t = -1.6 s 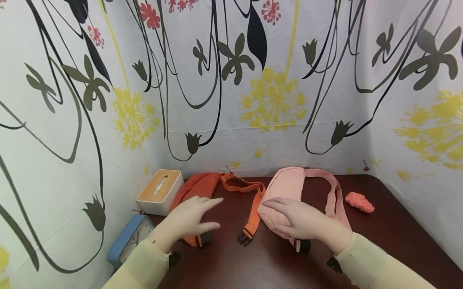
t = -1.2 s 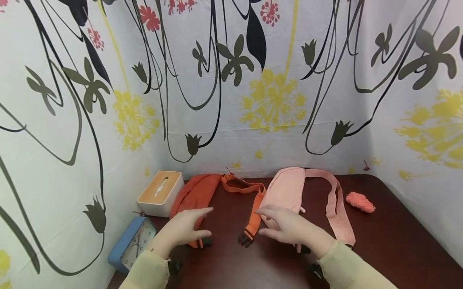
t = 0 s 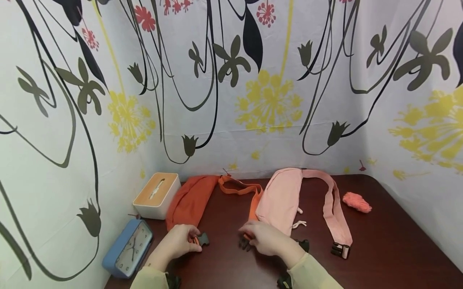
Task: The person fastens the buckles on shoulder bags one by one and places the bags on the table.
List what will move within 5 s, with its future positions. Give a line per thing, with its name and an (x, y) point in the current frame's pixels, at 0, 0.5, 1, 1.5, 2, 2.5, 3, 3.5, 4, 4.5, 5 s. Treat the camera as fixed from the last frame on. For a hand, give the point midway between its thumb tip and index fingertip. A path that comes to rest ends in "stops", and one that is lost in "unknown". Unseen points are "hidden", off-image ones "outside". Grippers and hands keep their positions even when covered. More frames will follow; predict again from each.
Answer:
right hand: (248, 236) (246, 238) (243, 237) (236, 236) (228, 233) (223, 232) (218, 232) (215, 233) stops

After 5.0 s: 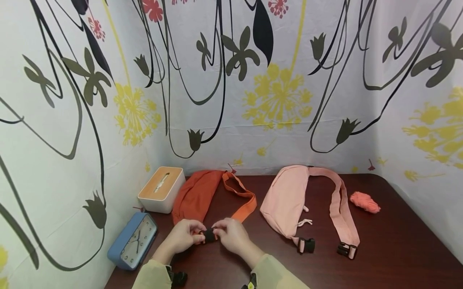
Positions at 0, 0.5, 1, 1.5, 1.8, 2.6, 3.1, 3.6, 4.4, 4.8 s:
left hand: (209, 236) (210, 236) (209, 236) (211, 230) (218, 222) (265, 210) (289, 216) (308, 227) (310, 241) (309, 243)
right hand: (217, 230) (217, 230) (216, 230) (218, 227) (231, 218) (291, 204) (325, 209) (346, 222) (354, 247) (355, 248)

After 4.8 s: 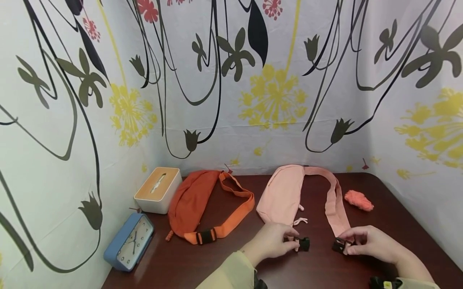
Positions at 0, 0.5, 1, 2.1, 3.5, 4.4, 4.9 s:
right hand: (349, 245) (344, 241) (333, 233) (319, 230) (311, 233) stops

